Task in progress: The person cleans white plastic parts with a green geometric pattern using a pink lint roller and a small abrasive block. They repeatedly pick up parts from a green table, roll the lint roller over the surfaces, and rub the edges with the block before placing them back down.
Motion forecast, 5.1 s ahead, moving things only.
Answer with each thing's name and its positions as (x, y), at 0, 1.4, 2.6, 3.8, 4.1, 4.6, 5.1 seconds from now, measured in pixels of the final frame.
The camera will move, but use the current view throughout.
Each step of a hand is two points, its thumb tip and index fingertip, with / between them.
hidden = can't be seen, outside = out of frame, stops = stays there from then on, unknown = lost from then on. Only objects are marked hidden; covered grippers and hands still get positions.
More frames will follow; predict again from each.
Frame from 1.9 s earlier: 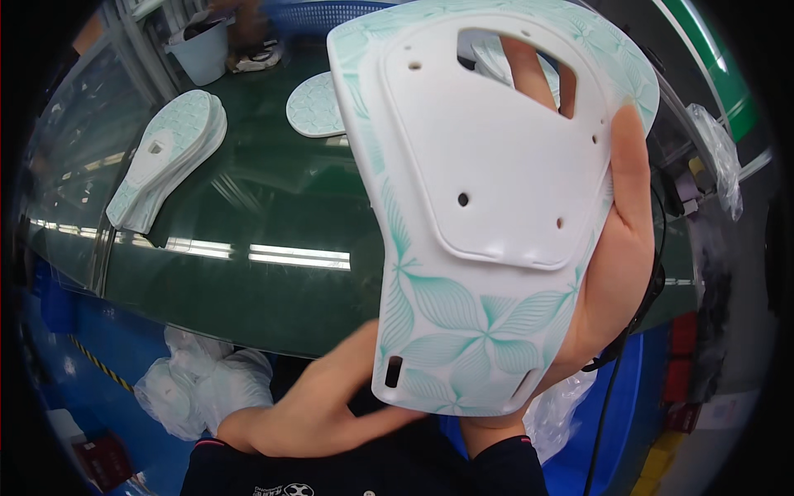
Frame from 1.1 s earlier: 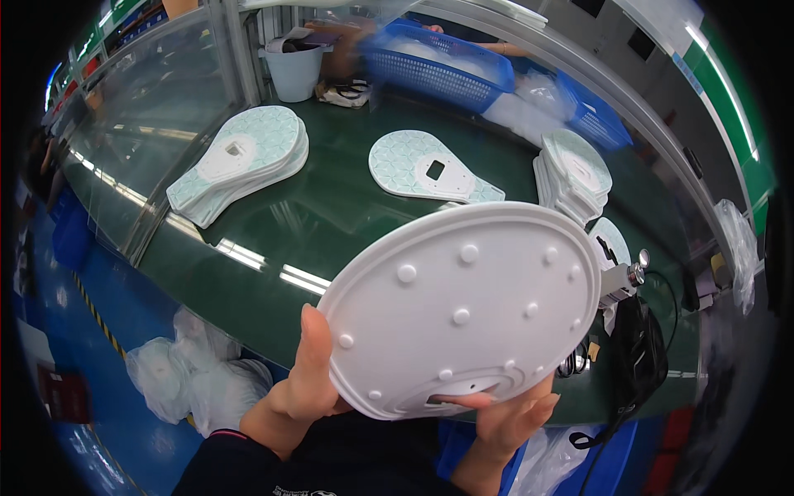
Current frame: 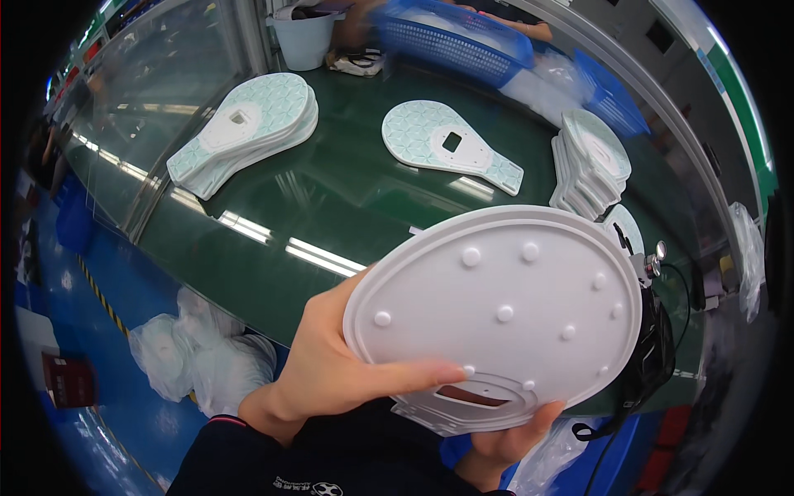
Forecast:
white paddle-shaped part with green pattern: (496, 329) (509, 358) (502, 347) (388, 316) (370, 304) (387, 326) (382, 324)
pink lint roller: (606, 298) (606, 298) hidden (510, 352) (462, 374) (633, 323) (463, 394)
left hand: (454, 370)/(439, 272) (458, 409)/(451, 301) (319, 418)/(364, 318) (291, 272)/(418, 207) (299, 273)/(427, 218) (245, 264)/(377, 211) (253, 293)/(412, 232)
right hand: (562, 413)/(533, 353) (552, 435)/(500, 387) (548, 417)/(535, 364) (545, 436)/(573, 380) (520, 476)/(559, 403) (646, 390)/(618, 378) (518, 470)/(546, 406)

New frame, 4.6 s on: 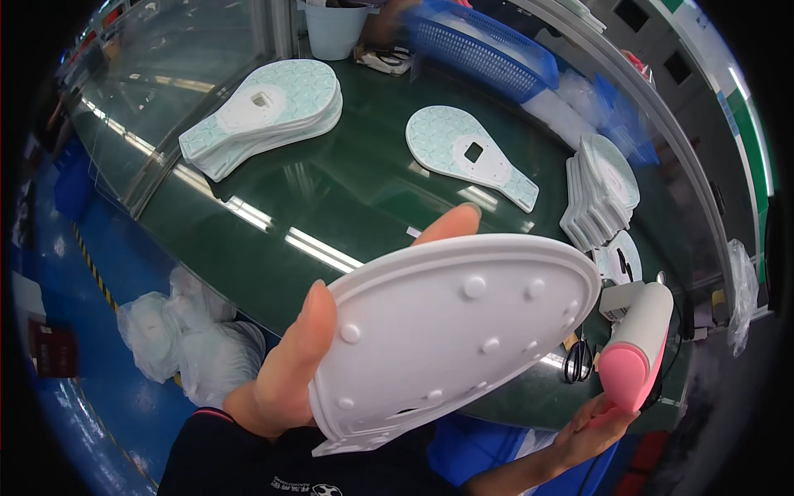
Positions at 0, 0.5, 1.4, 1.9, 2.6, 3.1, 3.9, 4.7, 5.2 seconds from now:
white paddle-shaped part with green pattern: (440, 341) (434, 340) (436, 335) (482, 349) (507, 382) (487, 348) (516, 329) (513, 330) (509, 336)
pink lint roller: (635, 347) (493, 405) (572, 291) stops
small tan abrasive block: (569, 340) (569, 340) (568, 339) (610, 360) (589, 340) (577, 329) hidden hidden hidden
left hand: (303, 271)/(425, 221) (325, 310)/(455, 246) (324, 262)/(404, 216) (383, 302)/(476, 284) (410, 347)/(495, 331) (363, 274)/(449, 269) (422, 269)/(436, 186) (417, 394)/(381, 282) (415, 398)/(393, 310)
right hand: (639, 410)/(613, 397) (527, 477)/(554, 419) (570, 344)/(582, 339) (626, 361)/(628, 358) (565, 472)/(589, 429) (592, 333)/(594, 323) (536, 387)/(514, 331) (547, 410)/(536, 342) (524, 434)/(540, 364)

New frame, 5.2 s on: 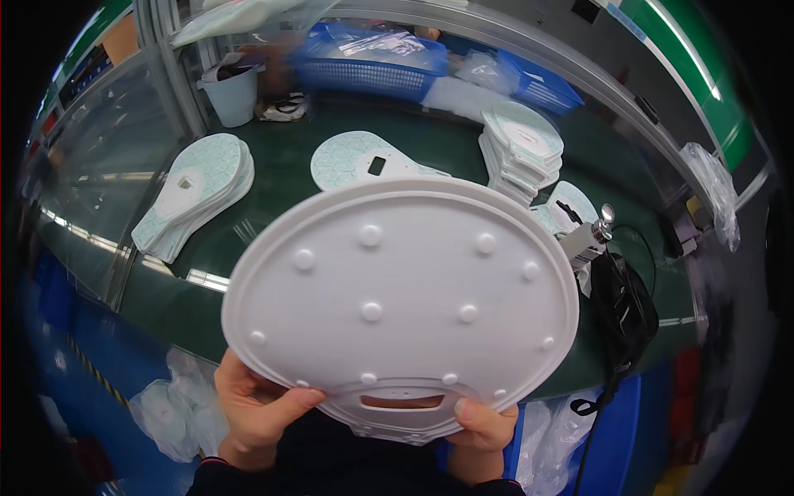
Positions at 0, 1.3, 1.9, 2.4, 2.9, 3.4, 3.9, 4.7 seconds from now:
white paddle-shaped part with green pattern: (399, 322) (499, 242) (428, 306) (433, 367) (415, 371) (393, 347) (389, 335) (380, 362)
pink lint roller: (467, 262) (467, 262) (467, 262) (467, 262) (467, 262) (557, 314) (456, 383) (477, 270)
left hand: (322, 393)/(283, 324) (419, 452)/(423, 368) (382, 360)/(363, 332) (379, 385)/(390, 394) (355, 400)/(364, 409) (355, 375)/(367, 375) (368, 360)/(381, 342) (325, 417)/(328, 397)
right hand: (463, 414)/(459, 341) (680, 196)/(598, 103) (476, 344)/(470, 277) (516, 364)/(525, 303) (521, 291)/(543, 268) (592, 346)/(582, 328) (528, 428)/(538, 355) (516, 293)/(508, 290)

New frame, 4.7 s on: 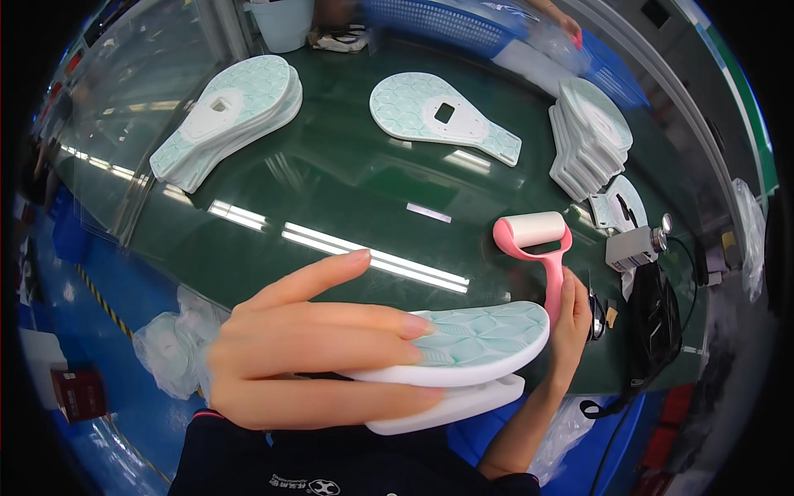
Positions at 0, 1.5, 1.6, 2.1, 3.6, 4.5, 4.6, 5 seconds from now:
white paddle-shaped part with green pattern: (459, 353) (476, 344) (476, 350) (441, 328) (524, 365) (467, 280) (465, 291) (485, 332)
pink lint roller: (538, 248) (539, 245) (539, 245) (539, 245) (539, 245) (539, 245) (539, 245) (606, 253)
left hand: (377, 414)/(390, 394) (432, 428)/(404, 319) (433, 429)/(407, 327) (444, 411)/(450, 392) (411, 390)/(398, 351) (415, 335)/(422, 317) (406, 329)/(413, 309) (425, 377)/(434, 357)
right hand: (570, 281)/(561, 275) (559, 360)/(560, 347) (555, 358)/(558, 346) (478, 349)/(486, 327) (551, 384)/(577, 329) (516, 316)/(542, 260) (539, 295)/(564, 260) (609, 299)/(613, 290)

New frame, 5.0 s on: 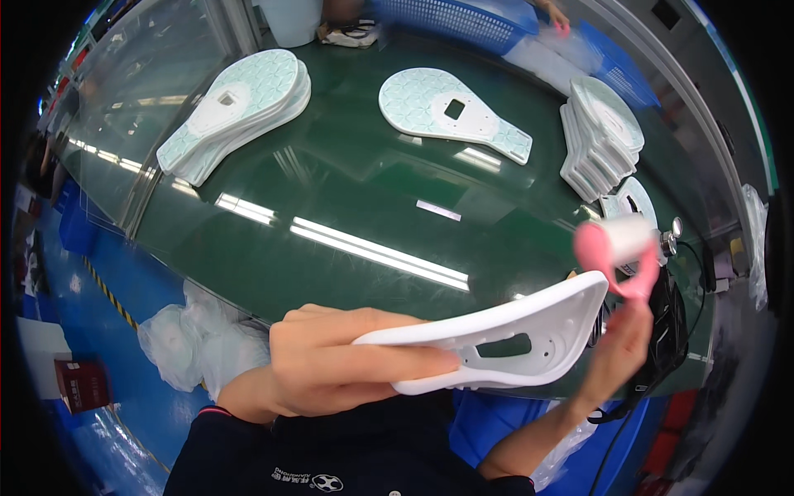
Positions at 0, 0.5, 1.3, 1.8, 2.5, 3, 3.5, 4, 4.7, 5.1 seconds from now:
white paddle-shaped part with green pattern: (496, 335) (474, 308) (494, 373) (479, 333) (460, 351) (469, 329) (495, 352) (447, 261) (453, 109) (463, 107)
pink lint roller: (620, 258) (526, 384) (558, 251) stops
left hand: (431, 379)/(442, 359) (423, 338)/(449, 324) (410, 403)/(413, 391) (404, 389)/(394, 353) (428, 335)/(438, 296) (412, 326)/(391, 310) (463, 409)/(496, 364) (409, 196)/(415, 126) (395, 96)/(378, 77) (403, 98)/(391, 65)
right hand: (621, 305)/(625, 296) (559, 431)/(586, 376) (576, 283)/(567, 282) (494, 416)/(539, 325) (500, 397)/(514, 387) (516, 359)/(544, 330) (545, 350)/(516, 313) (483, 346)/(448, 274) (522, 143)/(537, 135) (525, 142)/(547, 128)

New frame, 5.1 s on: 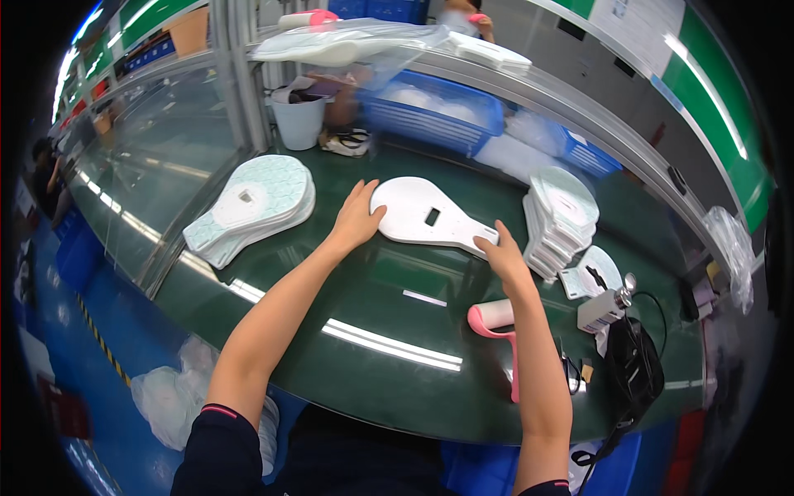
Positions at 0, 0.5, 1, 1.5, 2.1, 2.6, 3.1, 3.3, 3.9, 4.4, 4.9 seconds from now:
white paddle-shaped part with green pattern: (248, 195) (241, 196) (297, 203) (459, 346) (466, 354) (466, 349) (466, 359) (469, 360) (450, 343) (426, 352) (408, 356)
pink lint roller: (496, 325) (496, 325) (496, 325) (496, 325) (496, 325) (496, 325) (496, 325) (496, 325) (496, 325) (496, 325) (602, 319)
left hand: (381, 209)/(372, 180) (274, 212)/(272, 192) (259, 184)/(260, 166) (396, 364)/(371, 283) (386, 394)/(392, 351) (358, 388)/(364, 356) (366, 392)/(380, 365) (363, 392)/(376, 365) (318, 369)/(328, 347) (338, 348)/(381, 318) (325, 370)/(368, 324)
right hand: (479, 239)/(500, 221) (444, 352)/(435, 322) (422, 386)/(420, 338) (529, 378)/(487, 348) (514, 414)/(570, 375) (565, 406)/(553, 360) (520, 404)/(547, 364) (529, 399)/(548, 364) (547, 385)/(520, 343) (509, 365)/(521, 341) (602, 387)/(591, 365)

